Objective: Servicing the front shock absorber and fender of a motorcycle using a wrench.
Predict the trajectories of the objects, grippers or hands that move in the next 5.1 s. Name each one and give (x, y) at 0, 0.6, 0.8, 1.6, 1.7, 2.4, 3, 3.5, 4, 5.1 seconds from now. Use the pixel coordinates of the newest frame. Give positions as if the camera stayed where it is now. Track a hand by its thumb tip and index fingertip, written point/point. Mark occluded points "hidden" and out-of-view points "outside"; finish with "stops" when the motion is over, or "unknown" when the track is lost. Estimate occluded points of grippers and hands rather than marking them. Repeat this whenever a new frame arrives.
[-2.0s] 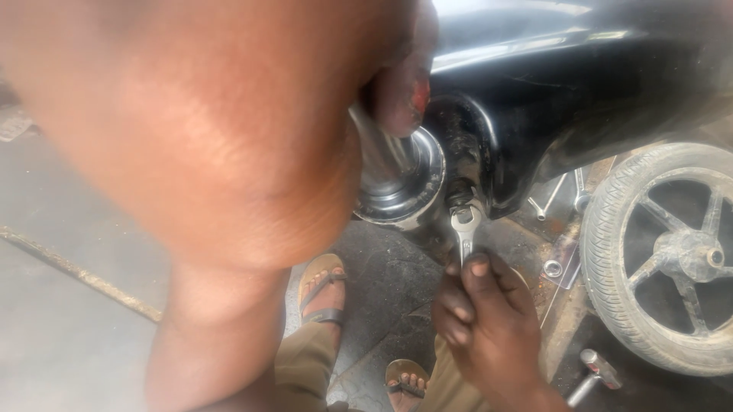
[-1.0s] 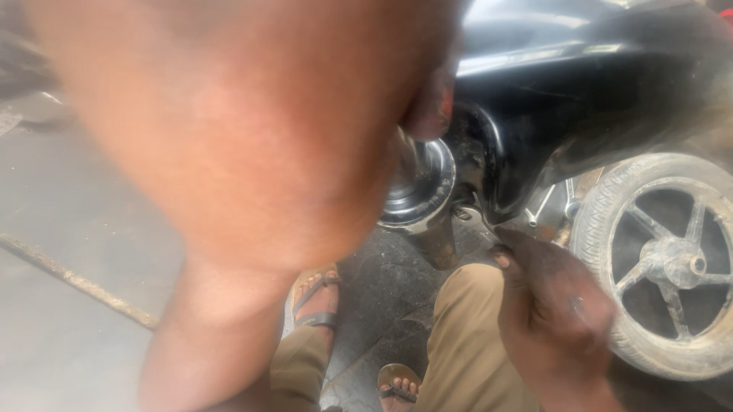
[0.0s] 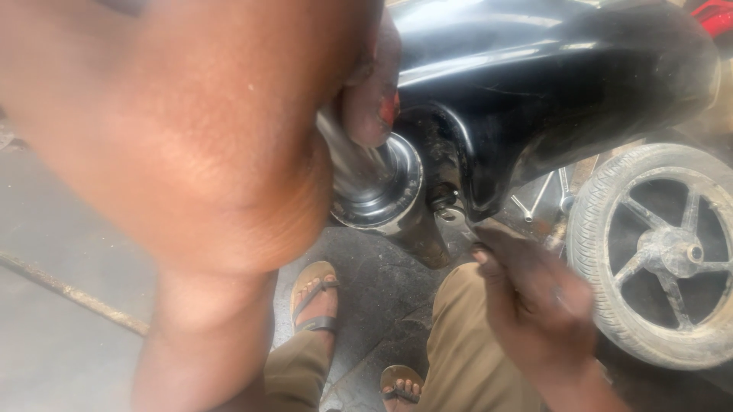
steel open-end wrench: (470, 233) (489, 238) (494, 231) (483, 230) (483, 224) (473, 230) (444, 253) (481, 231) (480, 227) (454, 229)
front fork shock absorbers with black fender: (373, 172) (357, 172) (358, 168) (362, 171) (367, 170) (371, 174) (335, 166) (371, 169) (391, 156) (381, 167)
left hand: (293, 91)/(281, 113) (289, 108)/(283, 117) (284, 104)/(278, 113) (279, 116)/(274, 121) (277, 114)/(272, 120) (279, 106)/(275, 109) (293, 110)/(289, 111) (286, 108)/(284, 107) (282, 72)/(279, 71) (270, 73)/(271, 79)
right hand: (480, 253)/(481, 239) (506, 262)/(509, 246) (520, 250)/(529, 231) (499, 253)/(505, 234) (503, 255)/(511, 231) (484, 257)/(491, 235) (467, 264)/(456, 252) (489, 247)/(497, 234) (488, 255)/(497, 230) (461, 248)/(458, 237)

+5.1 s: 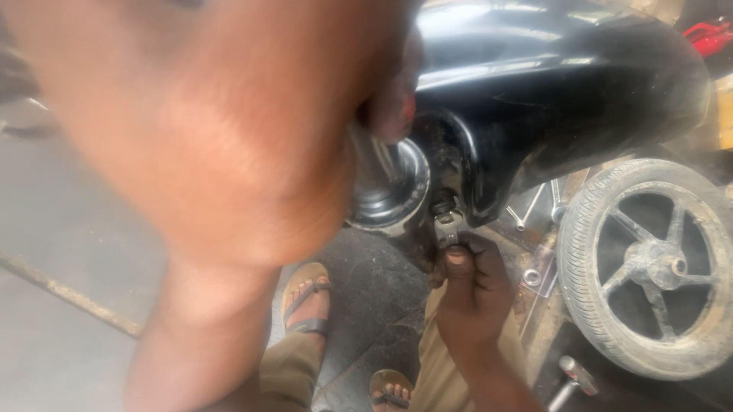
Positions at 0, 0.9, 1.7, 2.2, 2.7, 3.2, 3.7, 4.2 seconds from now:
steel open-end wrench: (450, 237) (454, 238) (487, 236) (474, 233) (475, 262) (488, 236) (488, 238) (448, 245)
front fork shock absorbers with black fender: (383, 177) (408, 171) (387, 158) (372, 163) (376, 175) (364, 179) (375, 177) (371, 175)
left hand: (275, 84)/(277, 91) (260, 103)/(260, 113) (260, 111)/(260, 126) (265, 77)/(263, 116) (273, 83)/(267, 128) (288, 90)/(293, 89) (313, 124)/(283, 62) (312, 111)/(252, 126)
right hand: (457, 256)/(454, 245) (462, 258)/(452, 253) (510, 260)/(525, 252) (489, 259)/(498, 246) (485, 282)/(488, 269) (522, 273)/(530, 251) (508, 268)/(520, 250) (449, 269)/(439, 261)

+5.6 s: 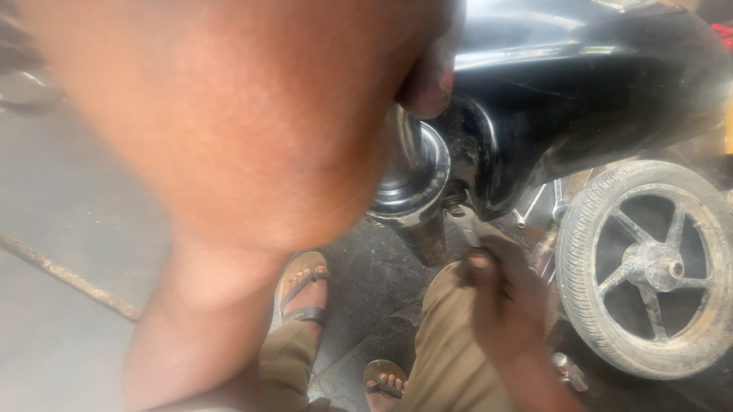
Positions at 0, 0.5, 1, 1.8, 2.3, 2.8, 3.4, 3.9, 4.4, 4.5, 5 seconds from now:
steel open-end wrench: (471, 235) (480, 237) (458, 242) (492, 237) (491, 237) (449, 249) (486, 242) (465, 240) (471, 246) (488, 240) (456, 255)
front fork shock absorbers with black fender: (404, 164) (388, 166) (393, 167) (385, 160) (379, 168) (371, 176) (386, 172) (390, 173) (375, 176) (389, 170) (422, 177)
left hand: (301, 100)/(313, 84) (317, 109)/(298, 49) (324, 104)/(323, 88) (289, 67)/(306, 68) (278, 74)/(298, 71) (302, 80)/(331, 75) (276, 92)/(274, 80) (302, 79)/(290, 88) (357, 30)/(342, 47) (362, 16)/(346, 35) unknown
right hand: (472, 260)/(467, 250) (501, 265)/(509, 250) (459, 269)/(443, 269) (520, 273)/(526, 256) (525, 275)/(533, 253) (449, 275)/(435, 291) (513, 265)/(521, 256) (476, 261)/(460, 255) (493, 273)/(499, 257) (503, 267)/(514, 253) (472, 290)/(461, 280)

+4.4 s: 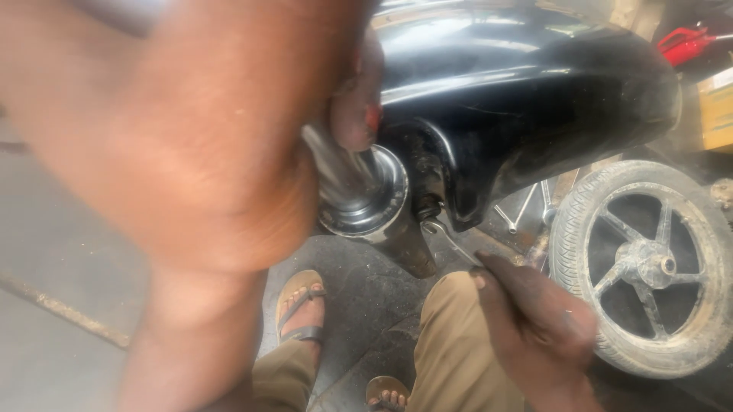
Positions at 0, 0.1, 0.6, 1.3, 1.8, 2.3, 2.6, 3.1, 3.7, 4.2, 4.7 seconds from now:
steel open-end wrench: (460, 250) (475, 243) (447, 259) (462, 259) (474, 251) (433, 259) (456, 259) (471, 253) (460, 256) (464, 247) (448, 270)
front fork shock absorbers with black fender: (359, 187) (370, 182) (386, 193) (380, 201) (383, 201) (366, 200) (367, 201) (378, 205) (365, 203) stops
left hand: (335, 52)/(322, 68) (337, 41)/(324, 59) outside outside outside/(369, 21) outside outside outside outside outside outside
right hand: (482, 274)/(487, 259) (491, 268)/(501, 254) (464, 292)/(454, 282) (485, 290)/(491, 270) (506, 284)/(510, 264) (436, 293)/(414, 300) (471, 289)/(475, 272) (489, 275)/(495, 260) (479, 282)/(482, 263) (484, 268)/(490, 259) (461, 287)/(452, 275)

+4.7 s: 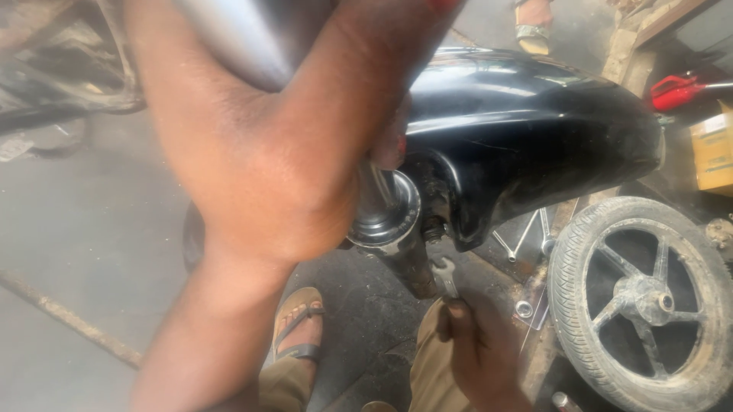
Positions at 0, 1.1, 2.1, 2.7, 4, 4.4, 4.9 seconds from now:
steel open-end wrench: (448, 285) (470, 255) (467, 250) (465, 252) (471, 251) (464, 249) (455, 267)
front fork shock absorbers with black fender: (379, 204) (386, 196) (378, 191) (378, 191) (389, 189) (379, 191) (384, 192)
left hand: (335, 27)/(411, 10) (293, 105)/(305, 99) (275, 119)/(281, 113) (273, 118)/(278, 111) (277, 133)/(279, 128) (257, 71)/(261, 55) (334, 39)/(335, 27)
right hand: (460, 302)/(451, 290) (488, 275)/(497, 263) (493, 270)/(496, 254) (489, 276)/(495, 265) (496, 262)/(503, 254) (466, 265)/(466, 256) (472, 290)/(475, 277)

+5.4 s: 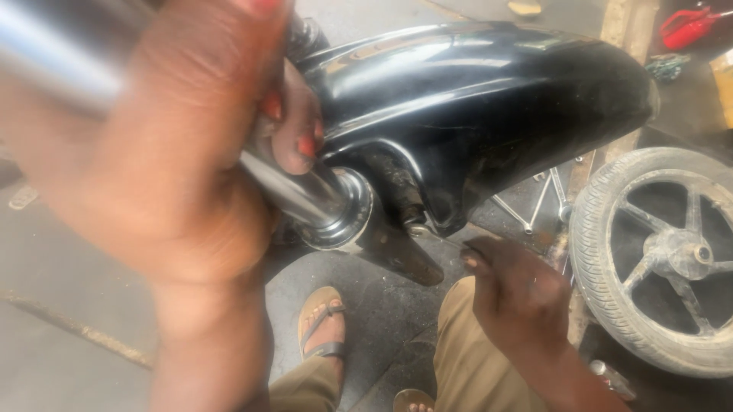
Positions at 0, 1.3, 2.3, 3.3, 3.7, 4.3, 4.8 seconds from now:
steel open-end wrench: (449, 239) (442, 226) (437, 256) (489, 202) (484, 209) (456, 221) (447, 227)
front fork shock absorbers with black fender: (328, 205) (330, 192) (316, 217) (339, 202) (390, 181) (414, 188) (395, 189)
left hand: (222, 65)/(232, 55) (312, 19)/(326, 35) (295, 114)/(300, 119) (265, 129)/(269, 135) (255, 137)/(259, 144) (252, 139)/(256, 149) (249, 139)/(251, 151)
right hand: (470, 249)/(474, 242) (452, 221)/(442, 221) (457, 261)/(451, 258) (510, 194)/(540, 168) (501, 201)/(529, 193) (471, 221)/(474, 212) (458, 241)/(456, 245)

